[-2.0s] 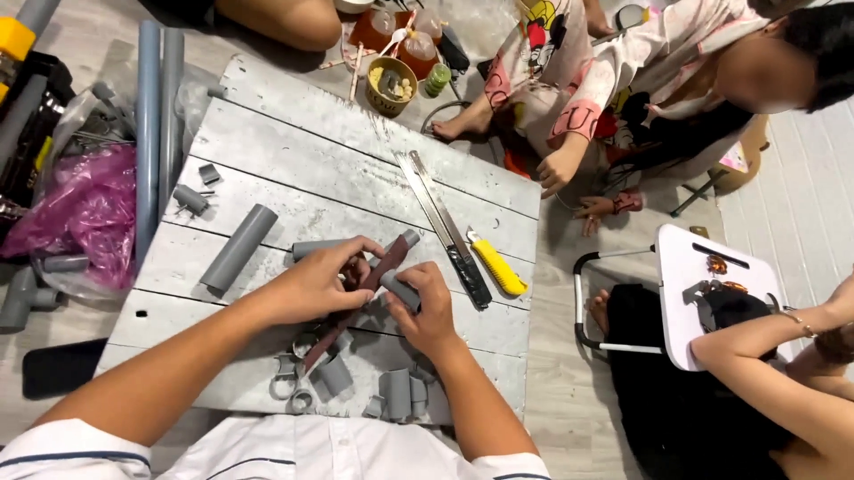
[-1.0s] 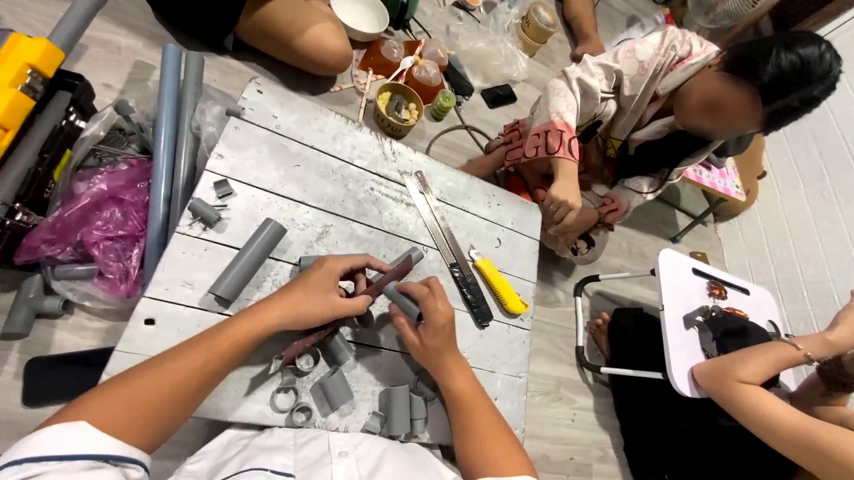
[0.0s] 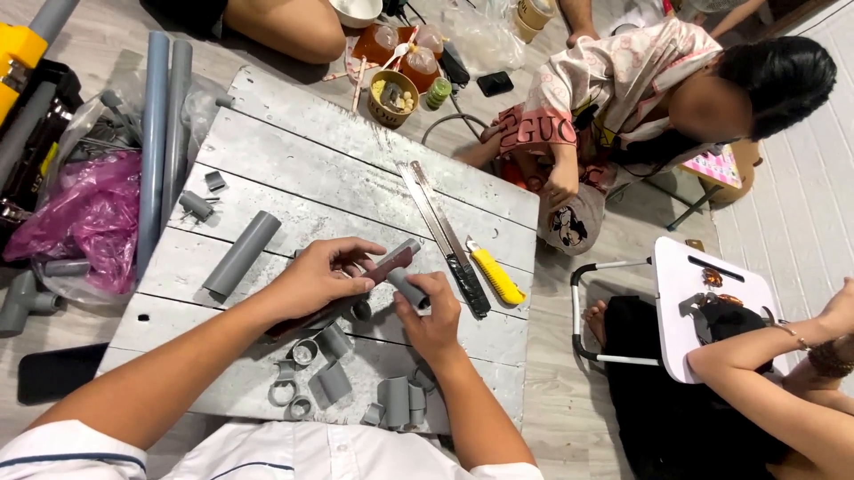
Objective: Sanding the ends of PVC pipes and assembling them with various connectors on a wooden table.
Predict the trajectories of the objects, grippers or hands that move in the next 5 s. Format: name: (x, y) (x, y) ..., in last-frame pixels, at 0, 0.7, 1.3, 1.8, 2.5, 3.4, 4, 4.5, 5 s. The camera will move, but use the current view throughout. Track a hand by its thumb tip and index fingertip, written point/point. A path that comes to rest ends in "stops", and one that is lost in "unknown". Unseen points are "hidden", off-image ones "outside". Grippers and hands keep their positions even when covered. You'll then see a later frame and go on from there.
short grey PVC pipe piece: (408, 288) (410, 285) (405, 289) (407, 282) (412, 281) (404, 287) (401, 282) (401, 292) (427, 280)
left hand: (372, 287)/(382, 250) (373, 301)/(389, 264) (372, 301)/(387, 268) (367, 298)/(392, 258) (371, 301)/(393, 268) (366, 299)/(391, 265) (366, 297)/(392, 264) (369, 297)/(391, 270) (361, 282)/(385, 259)
right hand: (397, 290)/(409, 278) (400, 291)/(405, 275) (395, 293)/(401, 275) (401, 289)/(404, 271) (405, 285)/(408, 266) (393, 294)/(393, 275) (393, 293)/(394, 273) (392, 294)/(397, 276) (414, 281)/(426, 269)

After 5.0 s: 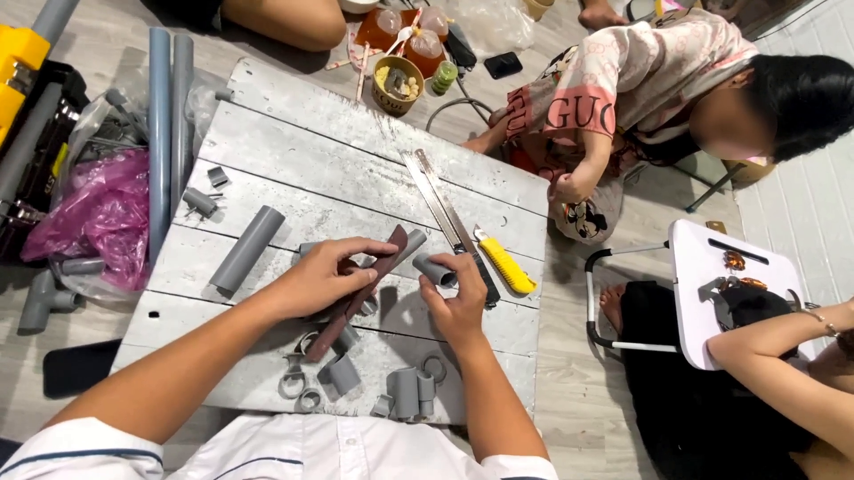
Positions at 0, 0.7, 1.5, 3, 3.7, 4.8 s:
folded dark red sandpaper strip: (356, 293) (355, 308) (358, 310) (345, 307) (345, 300) (338, 299)
short grey PVC pipe piece: (434, 271) (402, 289) (425, 279) (427, 272) (422, 272) (434, 273)
left hand: (367, 274)/(390, 251) (374, 291)/(396, 259) (376, 296)/(401, 262) (378, 283)/(394, 256) stops
right hand: (421, 273)/(433, 260) (390, 294)/(400, 276) (414, 284)/(428, 268) (415, 276)/(431, 261) (415, 277)/(425, 265) (426, 273)/(434, 263)

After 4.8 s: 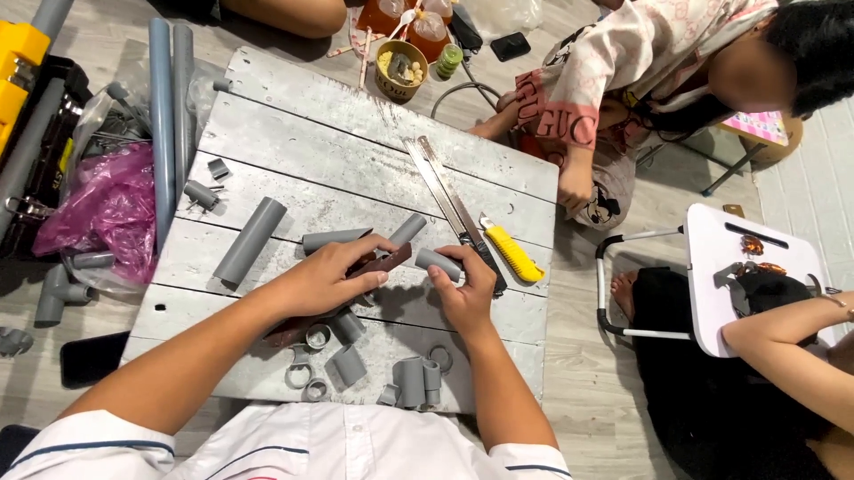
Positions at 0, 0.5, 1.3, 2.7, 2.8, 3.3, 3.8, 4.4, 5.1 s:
folded dark red sandpaper strip: (342, 291) (344, 287) (344, 289) (352, 289) (351, 287) (347, 288) (342, 282) (343, 279) (347, 255)
short grey PVC pipe piece: (439, 264) (443, 264) (419, 275) (416, 282) (419, 283) (409, 290) (408, 289) (404, 287) (433, 264)
left hand: (384, 273)/(399, 256) (383, 275)/(409, 260) (380, 292)/(384, 270) (381, 304)/(384, 282) (377, 302)/(381, 280) (371, 292)/(379, 286) (368, 291)/(382, 270) (364, 291)/(381, 270) (374, 262)/(367, 246)
right hand: (431, 264)/(439, 253) (436, 263)/(442, 253) (410, 277)/(412, 259) (405, 288)/(403, 275) (409, 287)/(406, 274) (396, 293)/(395, 272) (404, 278)/(401, 291) (391, 293)/(398, 278) (420, 269)/(429, 251)

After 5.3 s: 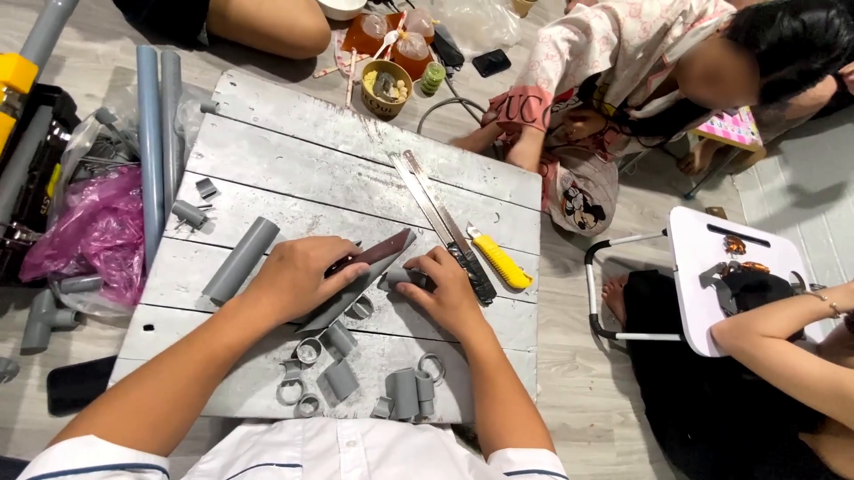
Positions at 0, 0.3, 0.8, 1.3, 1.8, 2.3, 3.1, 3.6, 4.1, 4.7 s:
folded dark red sandpaper strip: (338, 267) (329, 263) (337, 263) (340, 264) (345, 272) (352, 276) (351, 298) stops
short grey PVC pipe piece: (408, 279) (408, 278) (416, 269) (415, 268) (419, 273) (419, 272) (409, 282) (429, 265) (425, 266) (414, 276)
left hand: (361, 267)/(356, 257) (350, 264)/(355, 235) (355, 255)/(368, 238) (362, 263)/(372, 229) (366, 275)/(375, 242) (365, 280)/(375, 250) (369, 294)/(383, 261) (366, 287)/(378, 242) (363, 283)/(375, 239) (364, 286)/(375, 247)
right hand: (399, 286)/(405, 268) (400, 285)/(407, 268) (405, 276)/(413, 259) (406, 276)/(412, 256) (408, 281)/(420, 262) (411, 277)/(422, 257) (396, 287)/(408, 273) (420, 267)/(438, 257) (417, 271)/(437, 260) (405, 283)/(420, 268)

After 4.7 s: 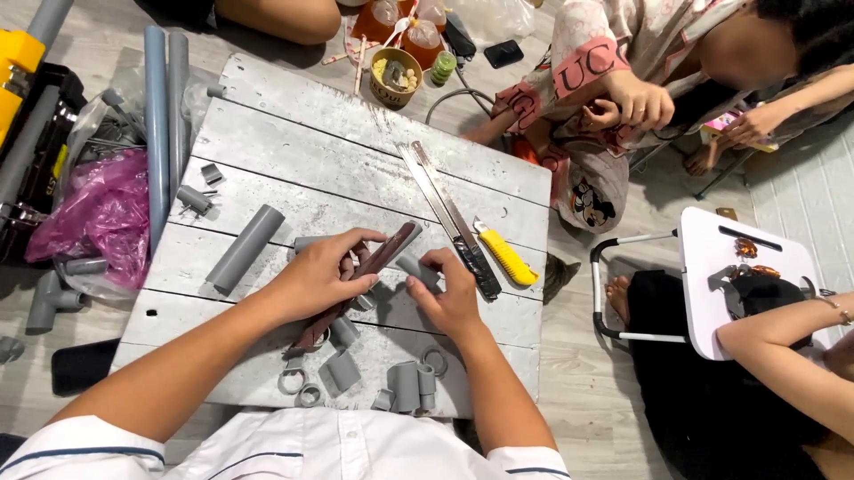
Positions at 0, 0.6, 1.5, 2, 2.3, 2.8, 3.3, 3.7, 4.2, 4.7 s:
folded dark red sandpaper strip: (356, 285) (351, 275) (370, 251) stops
short grey PVC pipe piece: (419, 271) (442, 268) (420, 244) (413, 243) (411, 246) (426, 237) (413, 246) (433, 234) (419, 243) (409, 246)
left hand: (368, 280)/(381, 240) (369, 253)/(390, 238) (390, 239)/(398, 197) (389, 247)/(401, 201) (389, 249)/(400, 210) (386, 241)/(397, 205) (382, 242)/(403, 218) (384, 245)/(401, 218) (382, 247)/(399, 220) (384, 250)/(392, 222)
right hand: (409, 278)/(425, 263) (436, 272)/(442, 254) (414, 238)/(419, 236) (400, 243)/(415, 235) (393, 243)/(409, 232) (414, 237)/(428, 224) (397, 243)/(408, 235) (421, 229)/(432, 222) (404, 238)/(417, 229) (390, 246)/(403, 233)

